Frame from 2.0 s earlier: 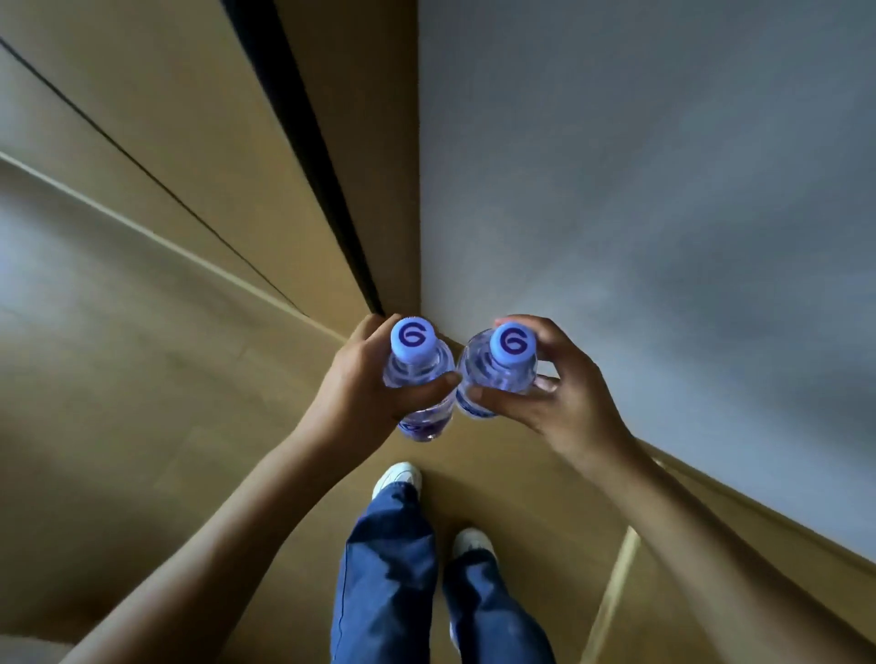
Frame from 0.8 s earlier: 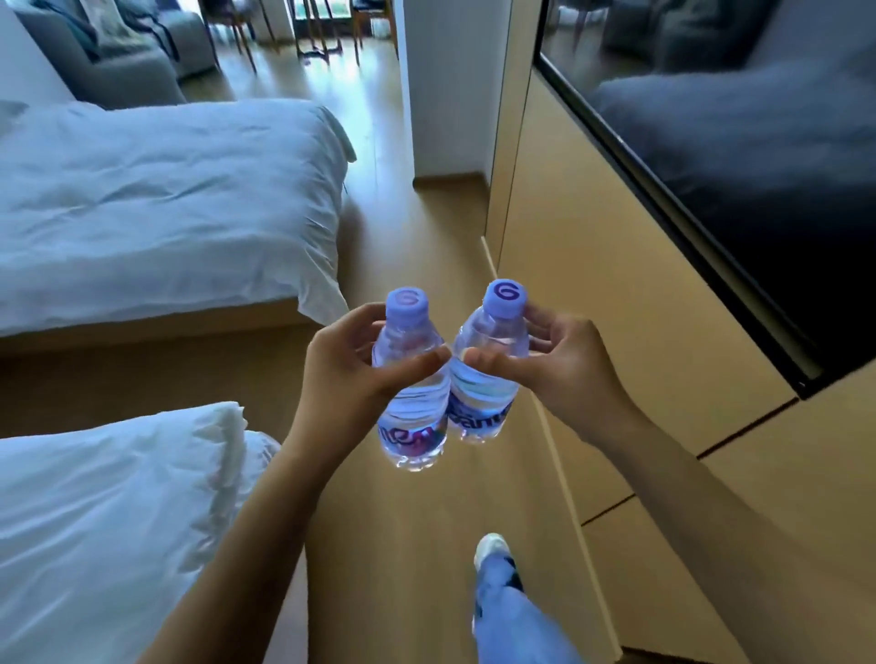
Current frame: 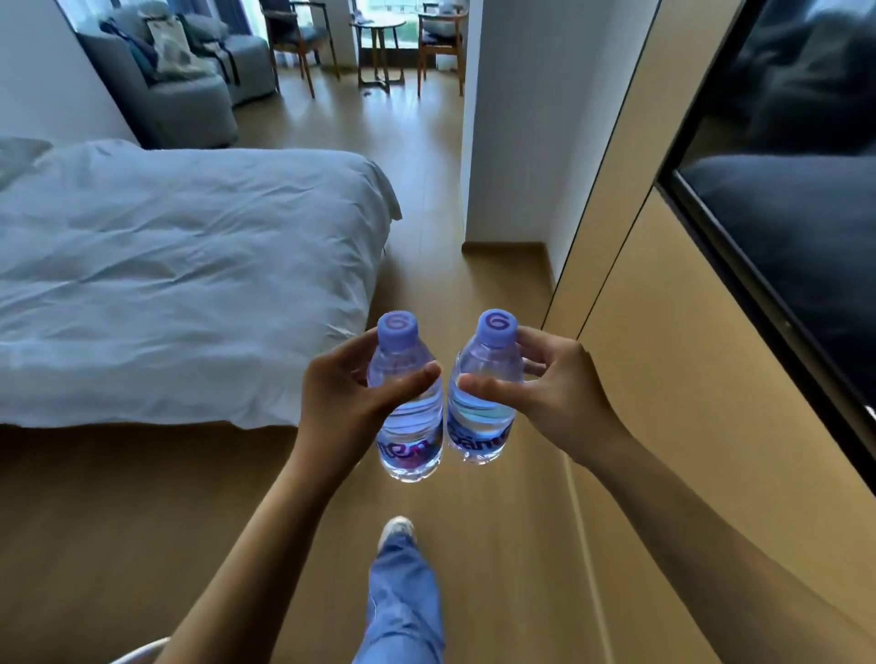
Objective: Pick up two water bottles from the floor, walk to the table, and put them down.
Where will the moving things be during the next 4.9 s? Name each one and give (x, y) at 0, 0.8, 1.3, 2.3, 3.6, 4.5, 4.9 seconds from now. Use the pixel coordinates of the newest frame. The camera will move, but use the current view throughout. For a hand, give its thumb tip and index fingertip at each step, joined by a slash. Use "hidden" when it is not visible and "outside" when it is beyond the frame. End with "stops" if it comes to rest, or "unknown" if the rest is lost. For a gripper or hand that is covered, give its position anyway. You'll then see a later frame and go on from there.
clear water bottle with blue cap and label: (405, 397) (395, 122) (399, 51) outside outside outside outside
clear water bottle with blue cap and label: (486, 387) (429, 100) (423, 39) outside outside outside outside
left hand: (436, 376)/(422, 347) (410, 104)/(406, 95) (408, 34)/(404, 28) outside outside outside outside
right hand: (465, 384)/(471, 339) (423, 102)/(431, 94) (417, 39)/(422, 37) outside outside outside outside

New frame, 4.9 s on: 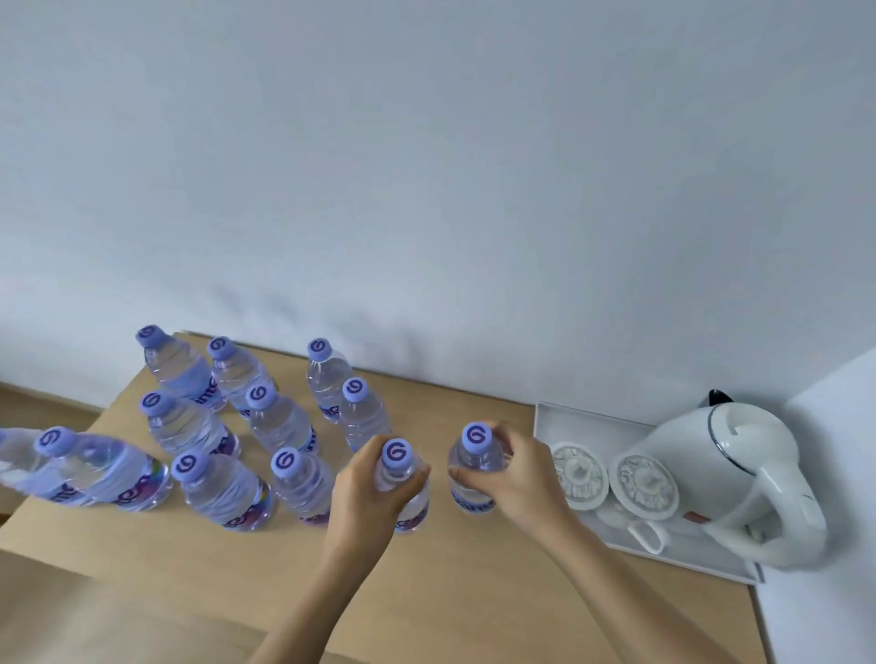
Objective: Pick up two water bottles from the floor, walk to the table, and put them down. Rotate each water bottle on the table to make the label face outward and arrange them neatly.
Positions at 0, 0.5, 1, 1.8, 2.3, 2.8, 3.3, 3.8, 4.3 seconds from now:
clear water bottle with blue cap and label: (402, 486) (404, 447) (405, 444) (388, 458) (388, 458) (388, 458) hidden hidden hidden
clear water bottle with blue cap and label: (475, 470) (460, 446) (457, 446) (440, 463) (440, 463) (440, 463) hidden hidden hidden
clear water bottle with blue cap and label: (364, 416) (364, 416) (364, 416) (364, 416) (367, 422) (319, 310) (271, 136) (284, 43) outside
left hand: (425, 469)/(408, 462) (426, 444)/(414, 426) (426, 446)/(414, 423) (376, 413)/(365, 383) (297, 393)/(284, 367) (333, 377)/(308, 292) (317, 208)/(261, 145) (285, 136)/(307, 90) outside
right hand: (450, 472)/(465, 438) (442, 457)/(463, 427) (441, 464)/(460, 432) (353, 377)/(367, 351) (338, 418)/(366, 392) (279, 265)/(272, 224) outside outside unknown

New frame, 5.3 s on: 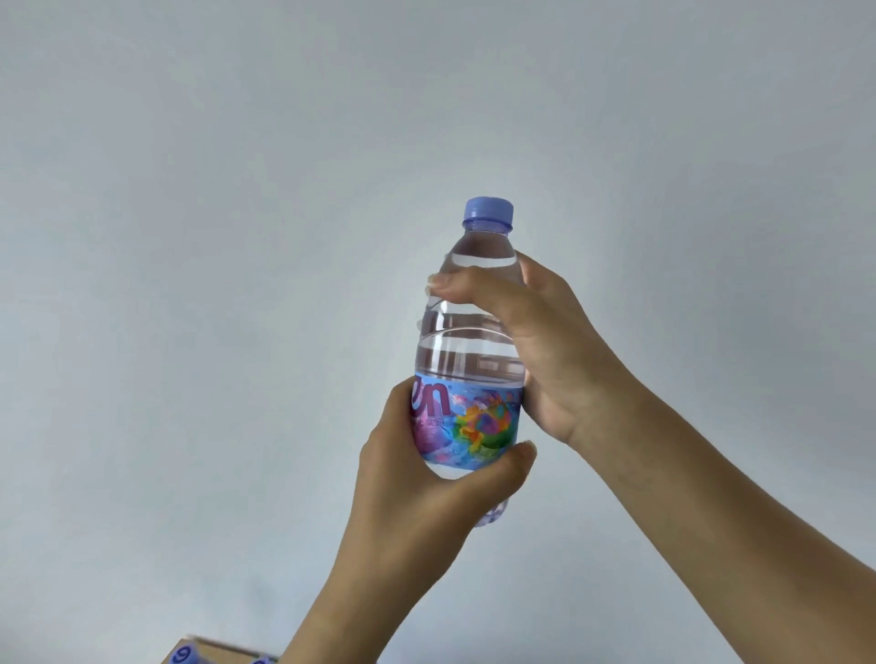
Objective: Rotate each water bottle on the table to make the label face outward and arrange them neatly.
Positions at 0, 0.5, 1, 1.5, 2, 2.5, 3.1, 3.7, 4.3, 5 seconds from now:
clear water bottle with blue cap and label: (471, 363) (490, 386) (481, 409) (493, 421) (500, 434) (478, 454) (293, 551) outside (51, 557) (115, 594)
left hand: (534, 459)/(483, 398) (536, 502)/(513, 437) (536, 533)/(489, 446) (547, 546)/(497, 482) (545, 560)/(508, 491) (517, 580)/(481, 515) (353, 652)/(324, 585) outside/(83, 636) (101, 639)/(110, 591) outside/(155, 643)
right hand: (434, 286)/(443, 271) (465, 315)/(444, 291) (457, 330)/(440, 318) (466, 330)/(459, 331) (479, 346)/(466, 346) (447, 365)/(438, 373) (289, 453)/(283, 462) (40, 525)/(51, 525) (75, 519)/(87, 523) (140, 586)/(150, 584)

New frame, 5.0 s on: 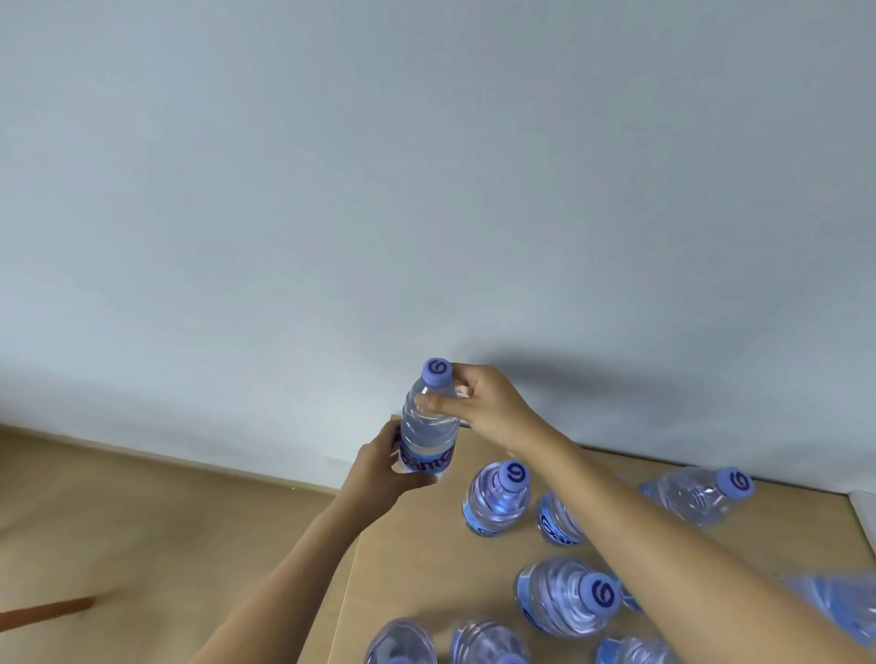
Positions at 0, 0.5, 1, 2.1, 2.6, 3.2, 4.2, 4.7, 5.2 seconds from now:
clear water bottle with blue cap and label: (430, 420) (409, 418) (410, 394) (420, 414) stops
clear water bottle with blue cap and label: (495, 498) (495, 498) (495, 498) (494, 496) (503, 450) (560, 366) (589, 362) (588, 356) (601, 363)
left hand: (433, 481)/(419, 438) (421, 477)/(404, 440) (423, 452)/(407, 422) (458, 510)/(447, 481) (514, 526)/(506, 467) (604, 464)/(567, 400) (622, 496)/(599, 412) (627, 480)/(586, 394) (637, 516)/(607, 413)
right hand: (419, 397)/(421, 392) (407, 426)/(406, 398) (408, 408)/(418, 383) (467, 503)/(487, 466) (493, 417)/(499, 411) (538, 305)/(559, 281) (595, 282)/(584, 270) (571, 270)/(622, 243) (613, 299)/(610, 251)

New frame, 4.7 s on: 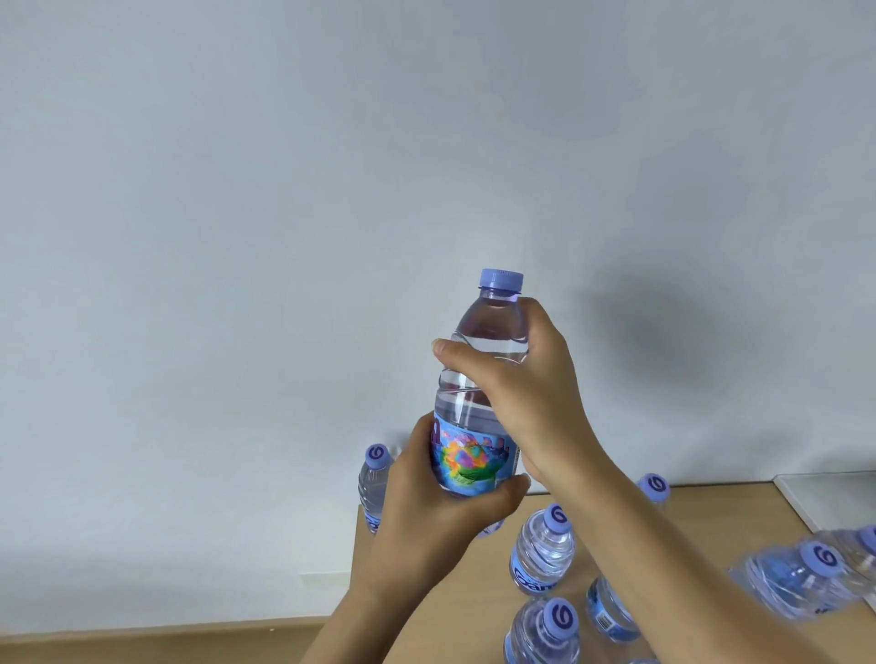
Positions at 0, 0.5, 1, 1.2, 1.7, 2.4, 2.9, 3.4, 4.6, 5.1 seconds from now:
clear water bottle with blue cap and label: (482, 401) (485, 405) (466, 395) (464, 396) (472, 403) (466, 397) (455, 393) (451, 429) (406, 495) (411, 457)
left hand: (524, 488)/(484, 429) (524, 509)/(500, 440) (512, 487)/(464, 420) (523, 494)/(466, 416) (523, 515)/(499, 452) (531, 503)/(485, 430) (513, 503)/(486, 444) (501, 524)/(473, 458) (445, 571)/(413, 529) (444, 536)/(410, 530)
right hand: (439, 342)/(471, 318) (458, 356)/(459, 325) (422, 345)/(463, 315) (435, 351)/(456, 325) (474, 357)/(468, 322) (457, 342)/(470, 321) (444, 336)/(455, 304) (456, 347)/(446, 350) (409, 516)/(405, 486) (417, 482)/(419, 455)

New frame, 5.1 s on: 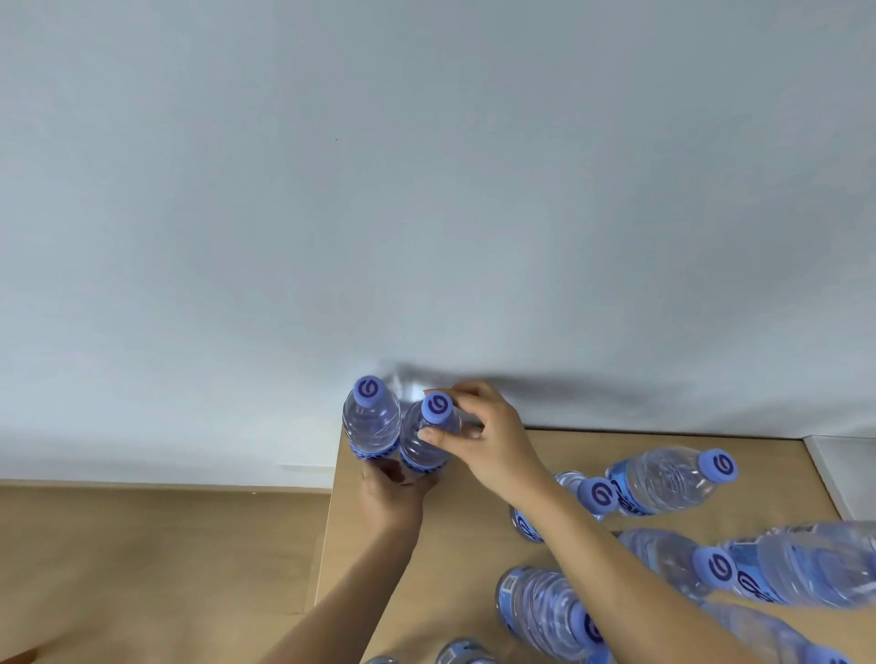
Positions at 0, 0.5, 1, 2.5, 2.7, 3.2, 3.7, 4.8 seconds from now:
clear water bottle with blue cap and label: (428, 434) (438, 421) (449, 484) stops
clear water bottle with blue cap and label: (569, 498) (569, 498) (569, 498) (526, 426) (529, 426) (543, 429) (556, 416) (574, 409)
left hand: (441, 473)/(402, 462) (445, 465)/(414, 471) (492, 484)/(478, 472) (570, 524)/(541, 455) (585, 542)/(549, 454) (584, 579)/(550, 489) (618, 567)/(577, 483) (663, 620)/(594, 475)
right hand: (421, 429)/(425, 393) (421, 418)/(453, 383) (522, 451)/(536, 423) (507, 333)/(523, 344) (509, 340)/(524, 345) (555, 335)/(546, 316) (544, 354)/(566, 325) (559, 366)/(579, 309)

